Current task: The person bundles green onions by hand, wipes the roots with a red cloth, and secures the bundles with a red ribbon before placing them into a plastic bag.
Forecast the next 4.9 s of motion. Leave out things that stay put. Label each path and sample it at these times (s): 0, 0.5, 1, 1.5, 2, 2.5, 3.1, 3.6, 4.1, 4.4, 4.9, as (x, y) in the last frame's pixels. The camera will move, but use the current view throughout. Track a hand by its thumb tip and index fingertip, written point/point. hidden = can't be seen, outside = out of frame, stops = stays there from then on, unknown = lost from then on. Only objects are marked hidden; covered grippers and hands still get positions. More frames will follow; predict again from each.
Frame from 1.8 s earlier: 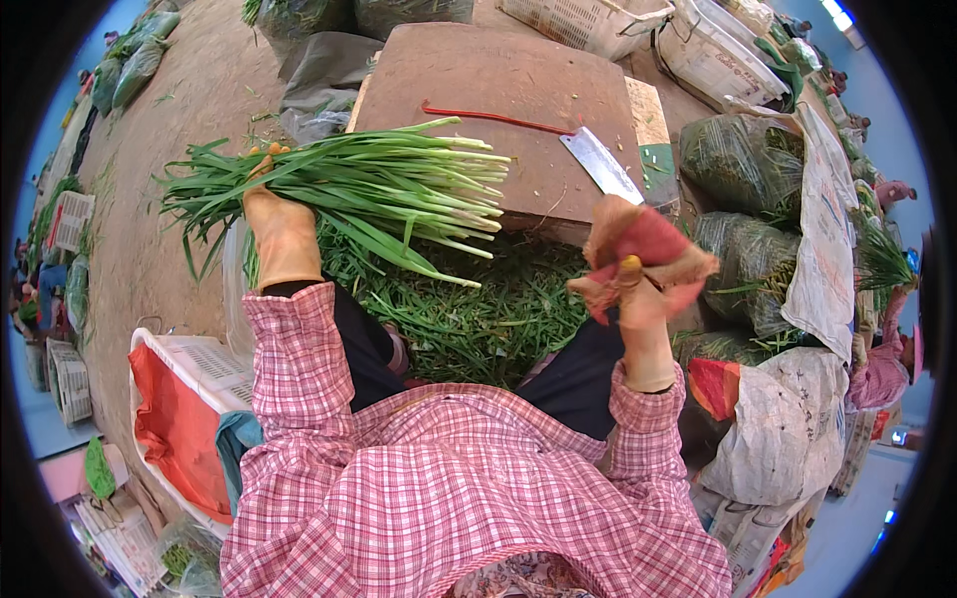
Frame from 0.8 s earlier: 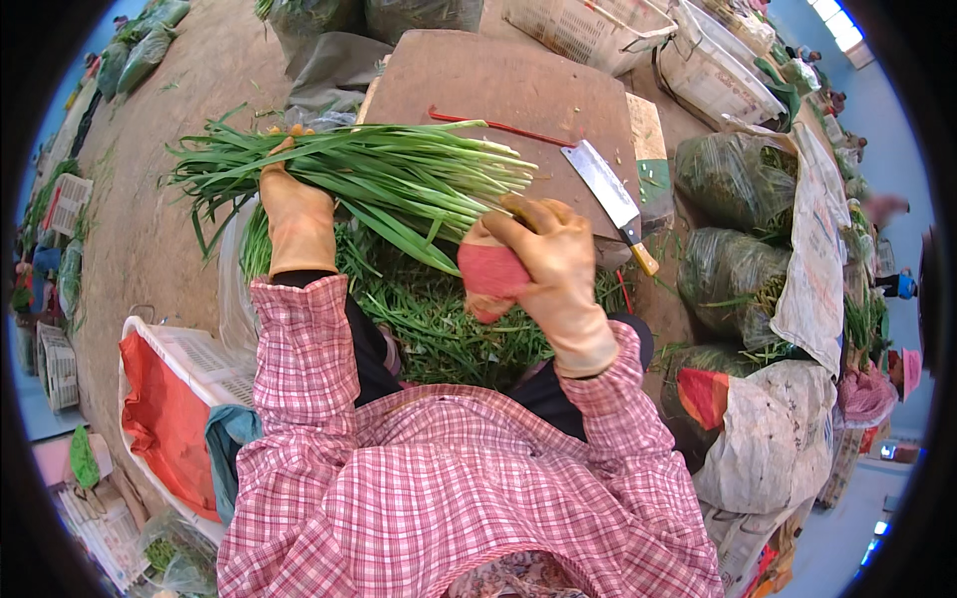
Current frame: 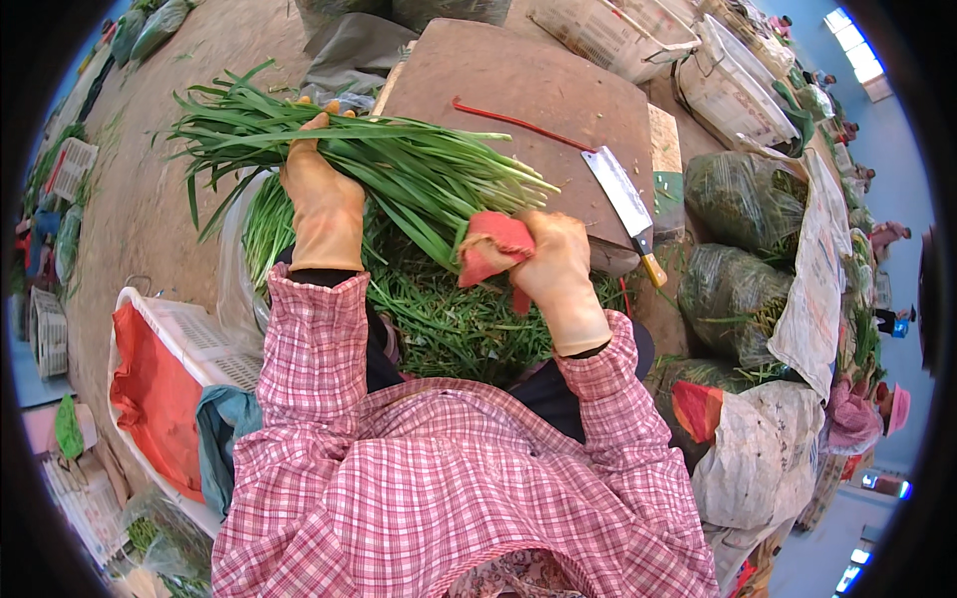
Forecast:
bunch of green onions: (366, 161) (381, 171) (365, 159) (361, 166) (385, 172) (378, 167) (356, 213) (353, 212) (373, 217) (340, 208) (356, 198)
red cloth: (495, 250) (529, 277) (529, 220) (546, 264) (534, 298) (534, 287) (511, 277) (548, 280) (523, 300) (606, 296) (588, 296)
left hand: (326, 118)/(309, 105) (330, 124)/(312, 111) (327, 115)/(318, 98) (299, 129)/(291, 116) (316, 127)/(306, 116) (293, 130)/(296, 115) (271, 169)/(268, 145) (272, 171)/(268, 139) (297, 171)/(300, 139) (252, 171)/(251, 138) (276, 155)/(272, 128)
right hand: (501, 244)/(518, 237) (543, 276)/(559, 267) (527, 214)/(528, 197) (546, 253)/(557, 221) (541, 264)/(525, 258) (537, 249)/(533, 236) (522, 262)/(506, 252) (556, 254)/(540, 254) (507, 294)/(512, 286) (566, 276)/(558, 272) (548, 277)/(548, 271)

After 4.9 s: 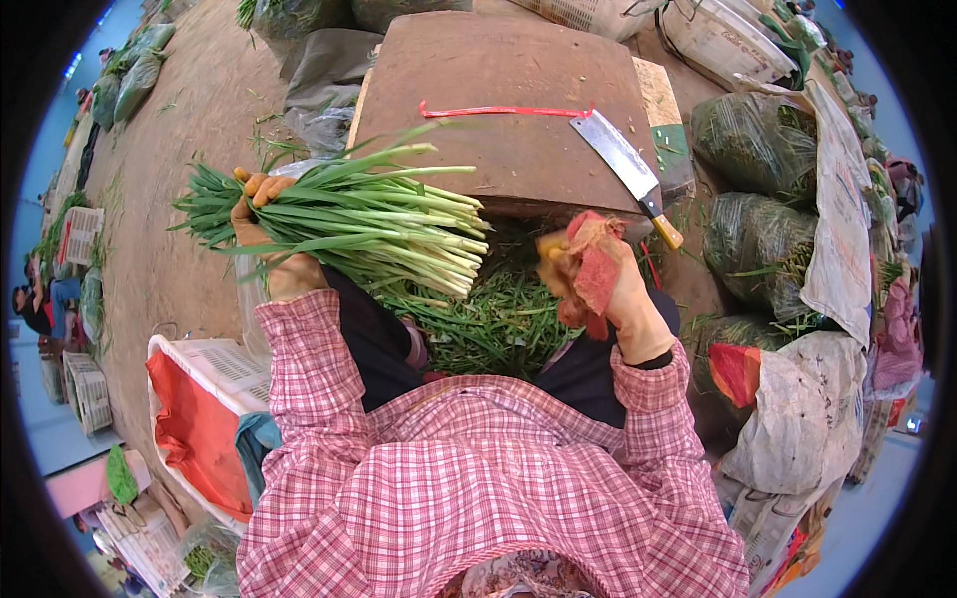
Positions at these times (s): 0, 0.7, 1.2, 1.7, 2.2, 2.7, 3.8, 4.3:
bunch of green onions: (338, 217) (336, 163) (323, 168) (327, 176) (356, 152) (356, 135) (494, 204) (476, 198)
red cloth: (589, 272) (599, 162) (566, 178) (589, 167) stops
left hand: (252, 195)/(242, 171) (255, 153)/(254, 142) (237, 173)/(235, 161) (238, 185)/(238, 172) (256, 152)/(251, 137) (267, 120)/(256, 113) (399, 205)/(399, 168) (398, 190)/(400, 163)
right hand: (544, 258)/(545, 252) (577, 151)/(583, 119) (578, 167)/(574, 155) (578, 138)/(585, 107) (504, 218)/(467, 181) (448, 320)/(423, 297) (674, 215)/(633, 145) (631, 199)/(604, 179)

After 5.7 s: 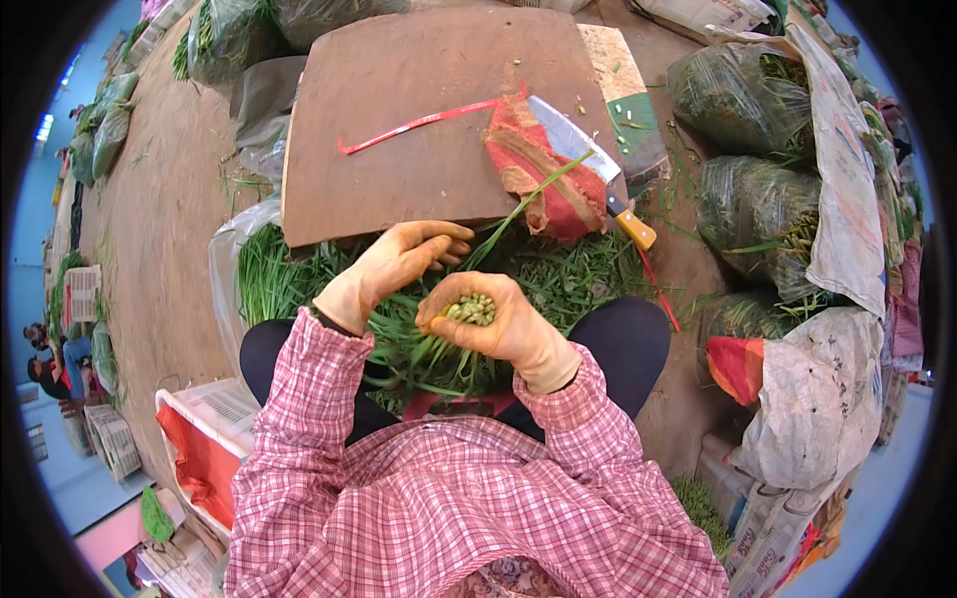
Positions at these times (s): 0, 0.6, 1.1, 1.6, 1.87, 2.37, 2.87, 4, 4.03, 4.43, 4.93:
bunch of green onions: (446, 336) (508, 348) (504, 339) (486, 352) (479, 339) (478, 344) (456, 333) (374, 250) (372, 245) (371, 56) (397, 30)
green onion leaf piece: (531, 197) (511, 210) (560, 231) (520, 234) (255, 141) (308, 185) stops
left hand: (450, 243)/(464, 233) (494, 242)/(507, 246) (493, 261)/(498, 245) (472, 255)/(482, 233) (270, 184)/(266, 153) (431, 245)/(438, 232) (268, 286)/(298, 260) (433, 357)/(424, 302) (436, 356)/(422, 299) (389, 216)/(381, 67) (425, 85)/(400, 39)
right hand: (443, 320)/(441, 312) (558, 274)/(552, 264) (480, 284)/(491, 267) (447, 296)/(466, 275) (477, 276)/(476, 264) (431, 288)/(443, 258) (459, 227)/(461, 201) (404, 276)/(401, 265) (398, 273)/(398, 256) (389, 92)/(393, 28) (405, 58)/(407, 42)

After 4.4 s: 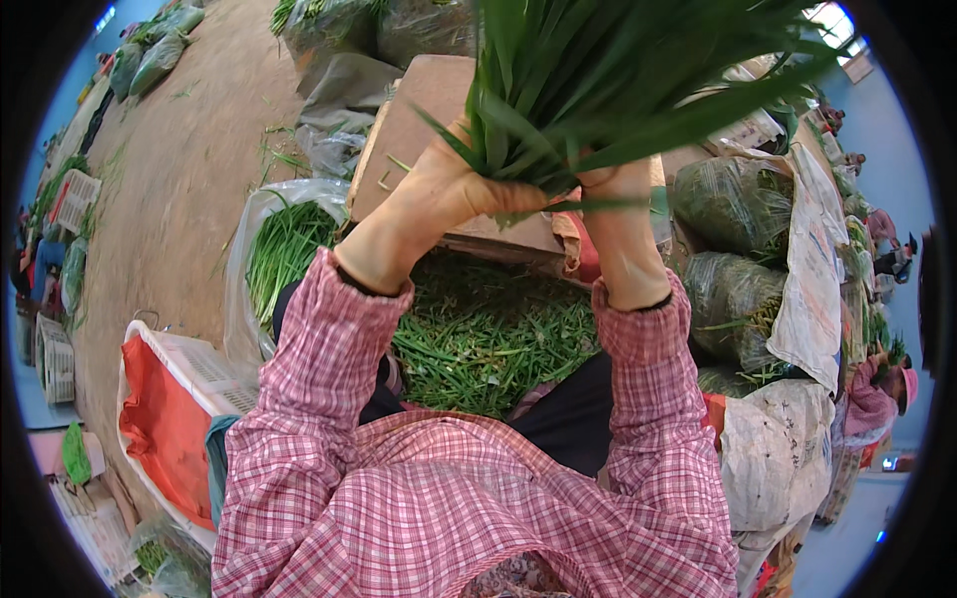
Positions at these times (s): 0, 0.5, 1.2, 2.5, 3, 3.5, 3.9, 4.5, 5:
bunch of green onions: (561, 105) (530, 85) (485, 65) (344, 253) (344, 287) (336, 301) (331, 267) (342, 228) (341, 225)
left hand: (555, 202)/(548, 112) (542, 133)/(531, 93) (509, 107)/(498, 76) (312, 244)/(297, 205) (307, 290)/(277, 235) (291, 297)/(268, 241) (264, 245)/(256, 201) (296, 197)/(300, 186) (306, 192)/(310, 187)
right hand: (566, 131)/(568, 93) (525, 107)/(524, 95) (479, 157)/(498, 114) (476, 278)/(475, 269) (466, 276)/(458, 264) (457, 301)/(451, 303) (517, 301)/(508, 265) (472, 289)/(448, 303) (480, 287)/(488, 252)

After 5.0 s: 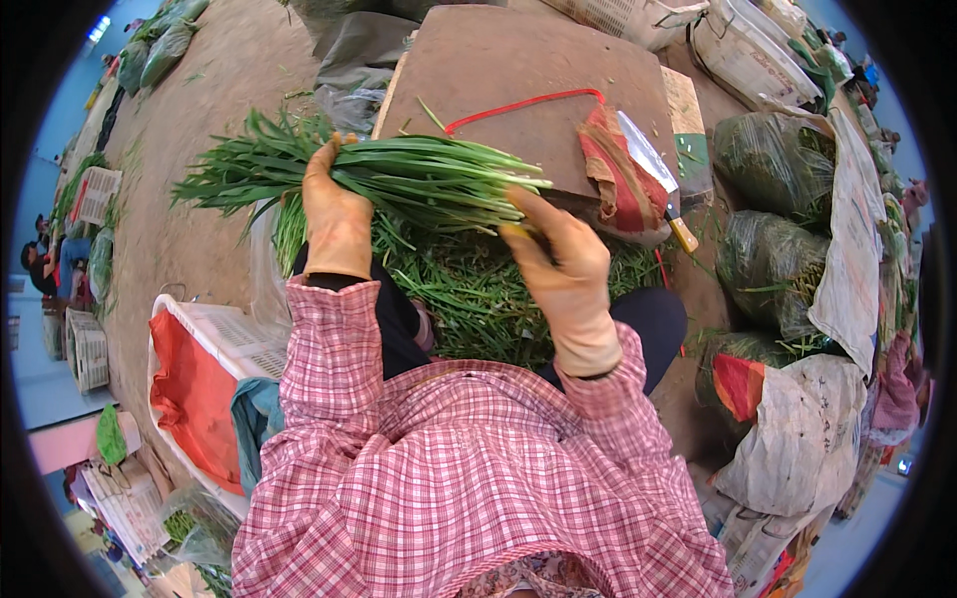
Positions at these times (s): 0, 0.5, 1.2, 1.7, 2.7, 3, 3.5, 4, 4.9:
bunch of green onions: (366, 173) (381, 174) (379, 177) (371, 182) (385, 181) (370, 185) (353, 178) (362, 181) (355, 191)
thin green onion stalk: hidden hidden hidden hidden (539, 230) (704, 140) (537, 230) hidden hidden
left hand: (328, 142)/(332, 137) (352, 148)/(362, 139) (331, 155)/(340, 144) (324, 164)/(332, 150) (333, 164)/(342, 154) (323, 167)/(326, 156) (295, 184)/(295, 172) (309, 180)/(310, 169) (293, 179)/(295, 163)
right hand: (512, 229)/(520, 190) (505, 178)/(509, 169) (502, 215)/(490, 217) (504, 199)/(500, 195) (637, 236)/(614, 232) (749, 210)/(746, 204) (572, 241)/(580, 214) (444, 218)/(456, 182) (479, 198)/(480, 198)

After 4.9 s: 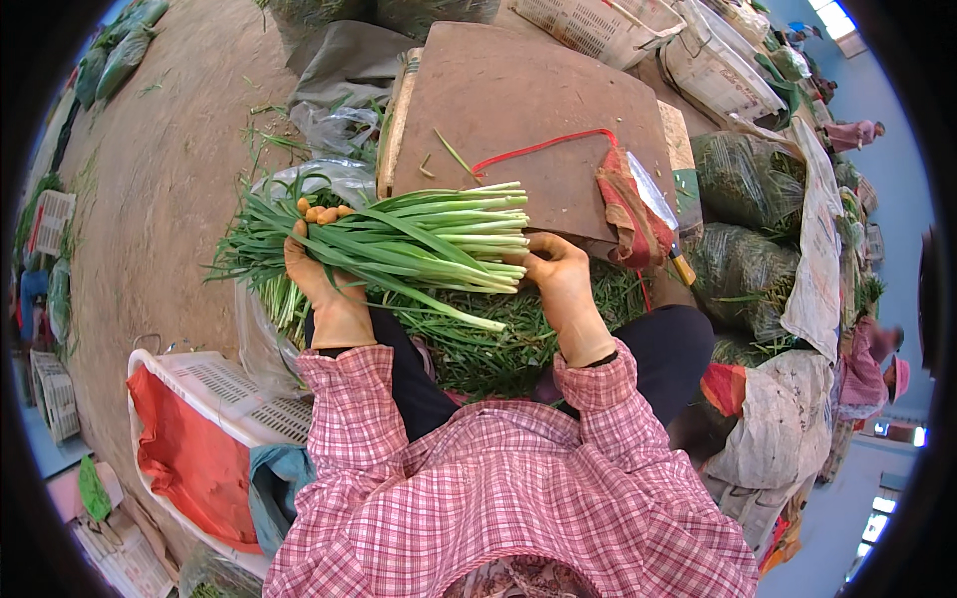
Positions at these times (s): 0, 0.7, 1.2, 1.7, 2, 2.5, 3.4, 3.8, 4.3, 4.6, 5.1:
bunch of green onions: (374, 239) (374, 243) (369, 237) (401, 254) (398, 253) (410, 269) (400, 270) (410, 271) (401, 267) (397, 255) (382, 259)
left hand: (299, 226)/(301, 206) (297, 226)/(292, 200) (288, 229)/(284, 202) (315, 232)/(314, 196) (318, 234)/(310, 198) (333, 245)/(317, 201) (318, 256)/(298, 213) (335, 254)/(323, 209) (327, 247)/(319, 206) (334, 223)/(327, 198) (305, 235)/(304, 218)
right hand: (515, 250)/(512, 247) (497, 252)/(504, 237) (585, 303)/(584, 293) (544, 257)/(537, 264) (571, 270)/(549, 279) (525, 301)/(501, 294) (527, 295)/(505, 294) (509, 310)/(492, 303) (523, 291)/(512, 291) (519, 286)/(524, 268) (567, 273)/(561, 255)

